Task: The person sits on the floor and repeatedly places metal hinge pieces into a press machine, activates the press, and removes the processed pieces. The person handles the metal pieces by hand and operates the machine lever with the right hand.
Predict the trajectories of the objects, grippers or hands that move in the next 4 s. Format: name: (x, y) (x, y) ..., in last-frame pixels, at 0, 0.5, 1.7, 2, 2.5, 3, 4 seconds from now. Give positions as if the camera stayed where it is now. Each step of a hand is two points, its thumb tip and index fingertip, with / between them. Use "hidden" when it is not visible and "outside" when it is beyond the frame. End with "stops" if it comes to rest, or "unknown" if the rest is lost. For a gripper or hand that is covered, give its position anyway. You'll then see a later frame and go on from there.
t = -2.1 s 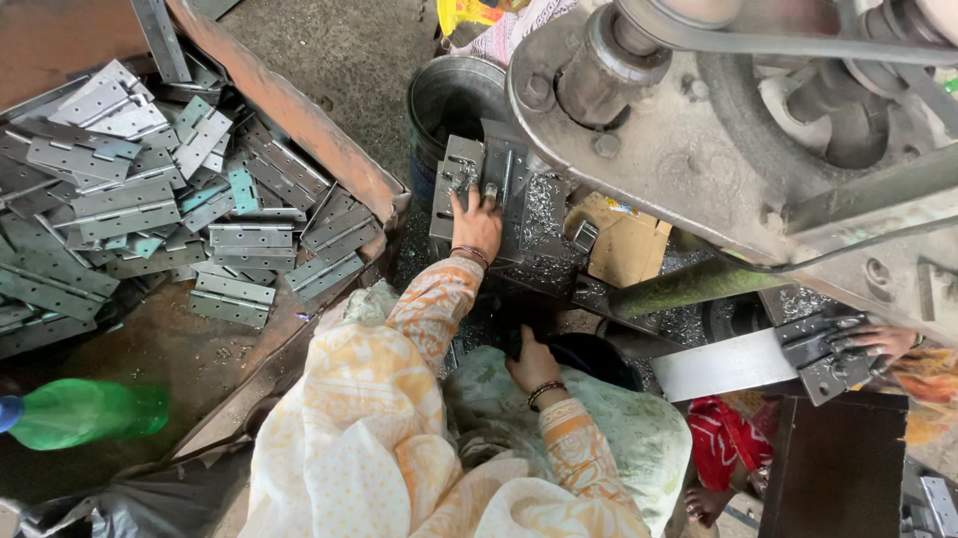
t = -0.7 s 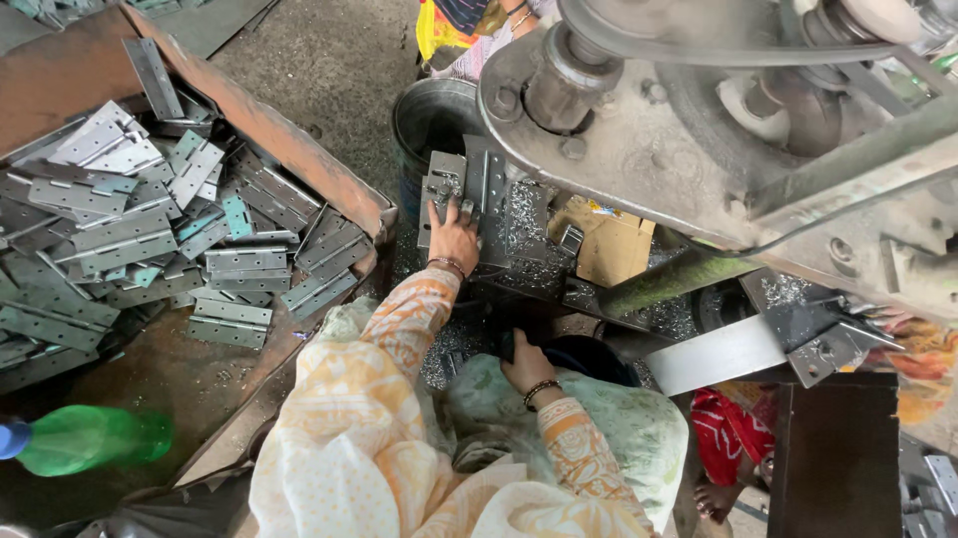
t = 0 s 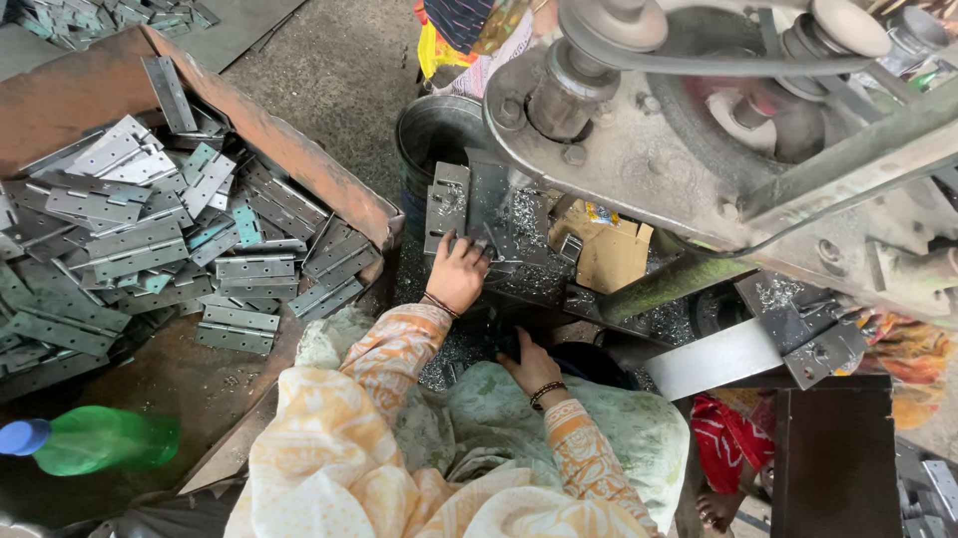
steel hinge: (488, 224) (530, 253) (496, 227) (495, 209) (496, 203) (497, 198) (491, 180)
left hand: (483, 269)/(486, 252) (480, 244)/(477, 223) (487, 265)/(485, 247) (486, 250)/(479, 246) (486, 245)/(483, 236) (488, 247)/(484, 236) (484, 235)/(477, 229)
right hand: (501, 358)/(522, 326) (540, 272)/(554, 263) (504, 374)/(521, 334) (511, 368)/(526, 332) (507, 366)/(523, 332) (497, 375)/(513, 343) (509, 365)/(525, 333)

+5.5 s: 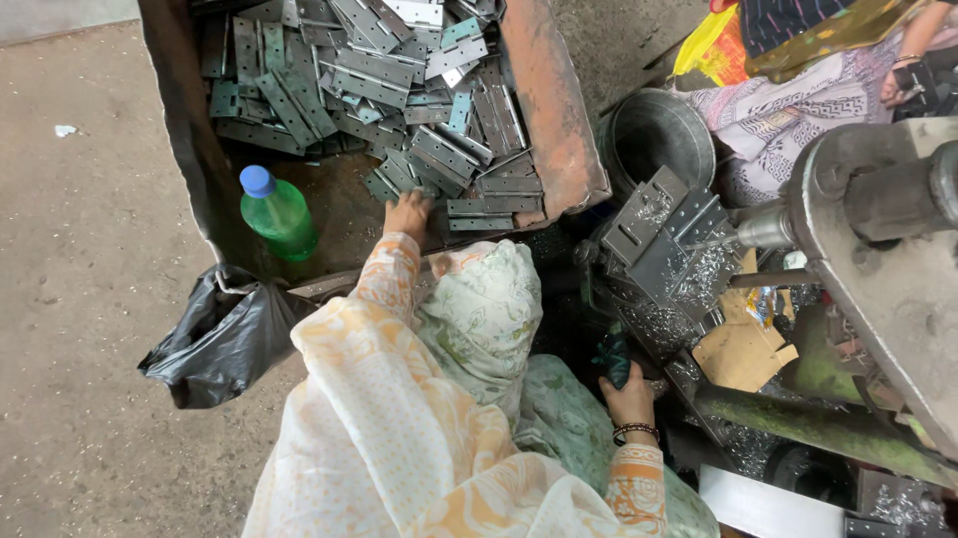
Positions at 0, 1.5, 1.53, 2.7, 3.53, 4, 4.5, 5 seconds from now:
steel hinge: (401, 181) (671, 298) (671, 297) (723, 236) (731, 230) (716, 234) stops
machine lever with dark green wrapped handle: (612, 359) hidden hidden (600, 372) (594, 371) (599, 371) (603, 371) (589, 373)
left hand: (422, 212)/(429, 193) (646, 247)/(658, 223) (645, 249)/(658, 225) (652, 281)/(650, 265) (652, 284)/(651, 268) (659, 269)/(653, 253) (655, 266)/(650, 253) (654, 270)/(658, 252)
right hand: (602, 379)/(624, 363) (643, 326)/(644, 316) (643, 325)/(644, 314) (588, 379)/(617, 363) (584, 377)/(618, 359) (588, 379)/(619, 361) (593, 380)/(622, 362) (573, 381)/(605, 363)

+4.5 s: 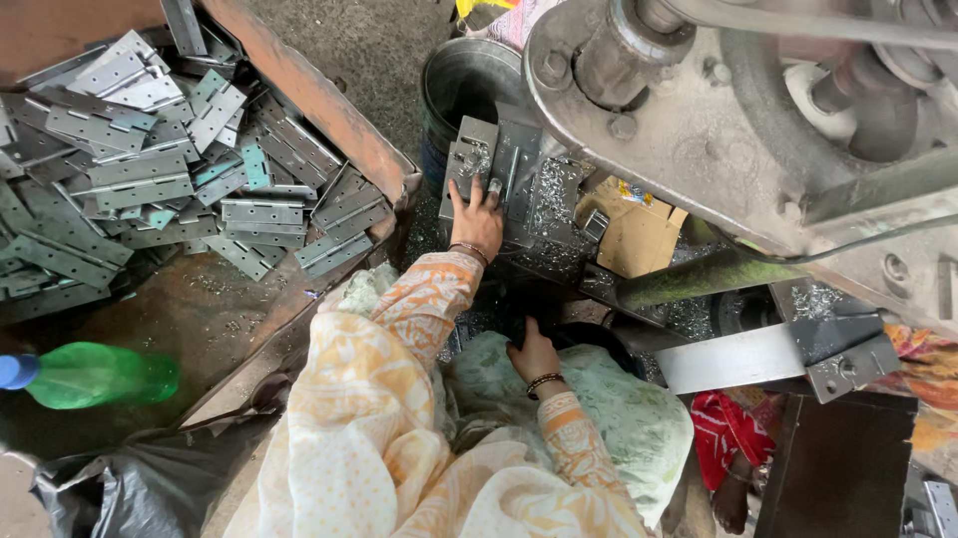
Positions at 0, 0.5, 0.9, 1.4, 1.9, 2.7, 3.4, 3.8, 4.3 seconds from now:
steel hinge: (515, 169) (515, 168) (514, 161) (515, 157) (510, 185) (513, 228) (516, 216) (513, 208) (512, 201)
machine lever with dark green wrapped handle: (515, 332) (508, 338) (514, 332) (504, 341) (515, 327) (526, 309) (522, 325) (519, 334) (510, 339)
left hand: (500, 219)/(495, 208) (503, 221)/(502, 204) (500, 217)/(497, 196) (500, 209)/(498, 190) (491, 242)/(485, 231) (486, 236)/(493, 218) (495, 242)/(498, 221) (500, 248)/(497, 233) (499, 244)/(496, 224)
right hand: (509, 345)/(528, 315) (497, 353)/(518, 322) (510, 350)/(528, 320) (495, 355)/(518, 324) (510, 339)/(527, 315) (521, 306)/(543, 286) (509, 274)/(514, 244) (512, 355)/(533, 313) (503, 354)/(526, 320)

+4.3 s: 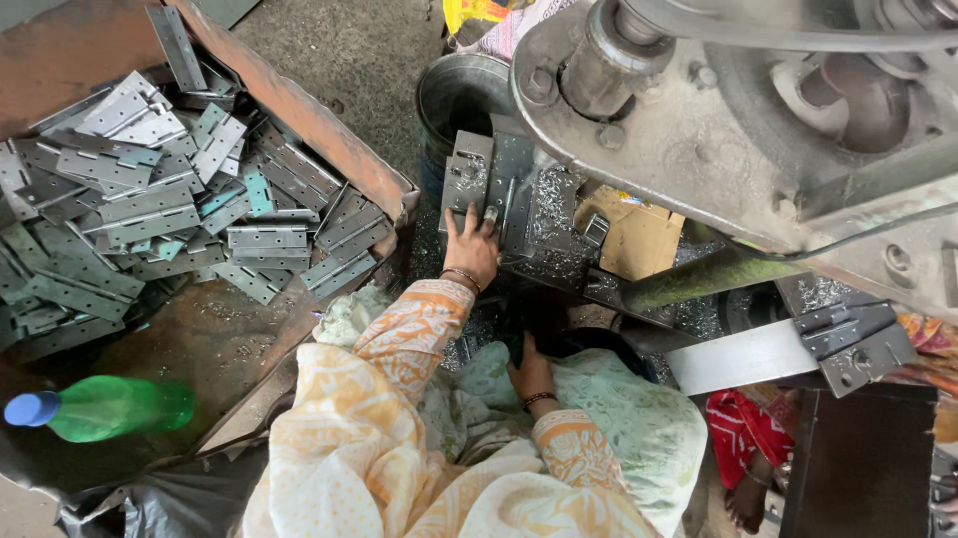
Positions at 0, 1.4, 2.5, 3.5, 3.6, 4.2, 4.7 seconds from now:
steel hinge: (509, 209) (511, 175) (505, 164) stops
steel hinge: (353, 232) (353, 232) (353, 232) (339, 220) (336, 218) (462, 221) (496, 231)
left hand: (498, 252)/(494, 232) (502, 234)/(498, 217) (391, 205)/(388, 192) (333, 229)/(299, 223) (326, 229)/(295, 216) (438, 223)/(417, 200) (490, 267)/(484, 241)

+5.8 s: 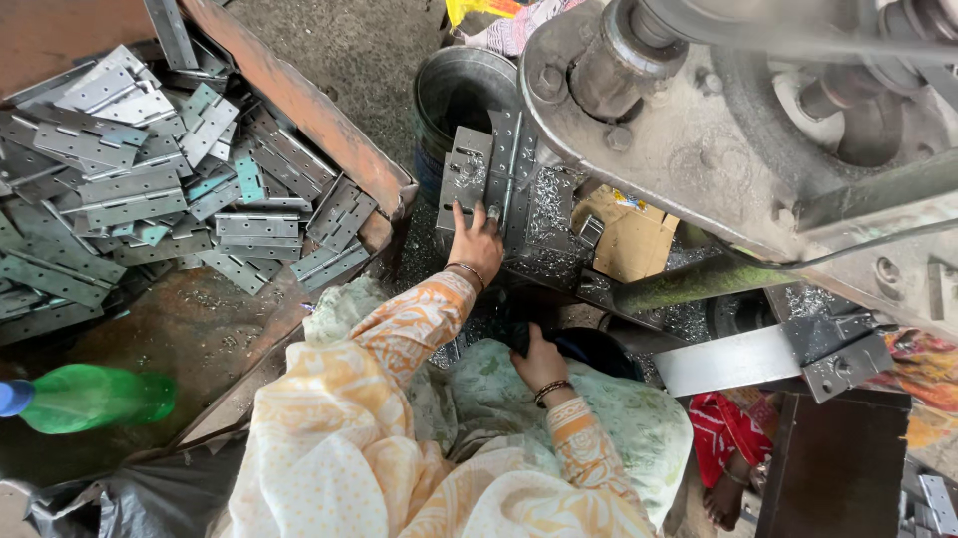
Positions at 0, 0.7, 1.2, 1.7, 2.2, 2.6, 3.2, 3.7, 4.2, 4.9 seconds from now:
steel hinge: (509, 202) (512, 182) (514, 177) (512, 163) (518, 153) (510, 200) (510, 221) (545, 238) (508, 221) (510, 206)
machine lever with dark green wrapped handle: (518, 338) (511, 349) (507, 353) (517, 345) (507, 345) (520, 337) (521, 332) (530, 360) (519, 352) (507, 343)
left hand: (500, 249)/(493, 234) (497, 234)/(494, 220) (497, 224)/(498, 205) (504, 219)/(497, 197) (502, 210)/(498, 189) (490, 256)/(488, 245) (498, 256)/(503, 238) (507, 211)/(514, 202) (498, 258)/(496, 228) (496, 250)/(497, 227)
right hand: (512, 353)/(532, 323) (503, 356)/(525, 327) (495, 363)/(516, 333) (511, 357)/(529, 332) (500, 359)/(522, 328) (514, 349)/(530, 325) (510, 337)/(533, 309) (558, 271)/(571, 254) (506, 284)/(512, 254) (501, 362)/(522, 330)

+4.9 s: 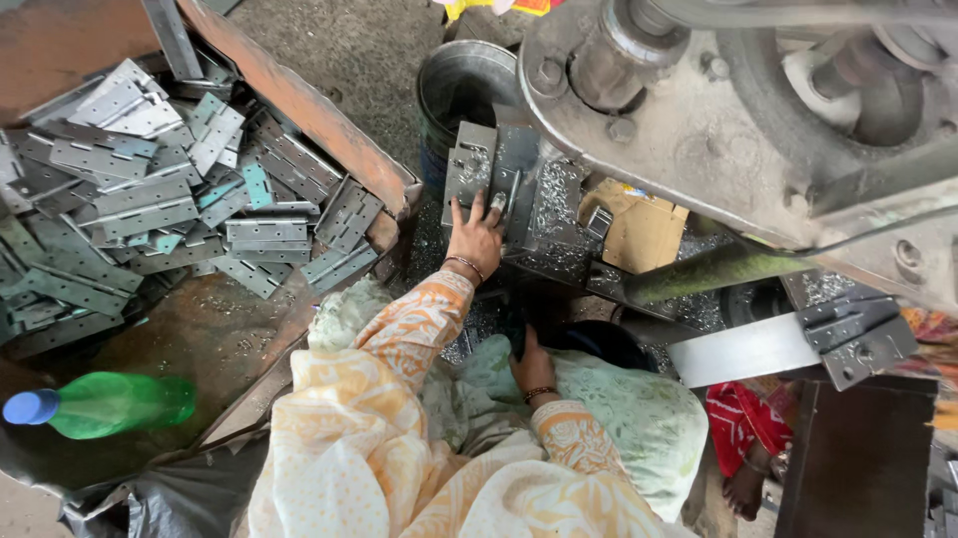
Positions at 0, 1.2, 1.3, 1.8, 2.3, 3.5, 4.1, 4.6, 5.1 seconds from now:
steel hinge: (513, 200) (514, 169) (513, 169) (512, 166) (517, 162) (509, 159) stops
left hand: (501, 245)/(501, 221) (506, 216)/(503, 206) (506, 213)/(502, 204) (503, 225)/(500, 205) (505, 234)/(501, 211) (363, 203)/(355, 180) (338, 279)/(333, 259) (330, 281)/(337, 258) (339, 289)/(339, 260)

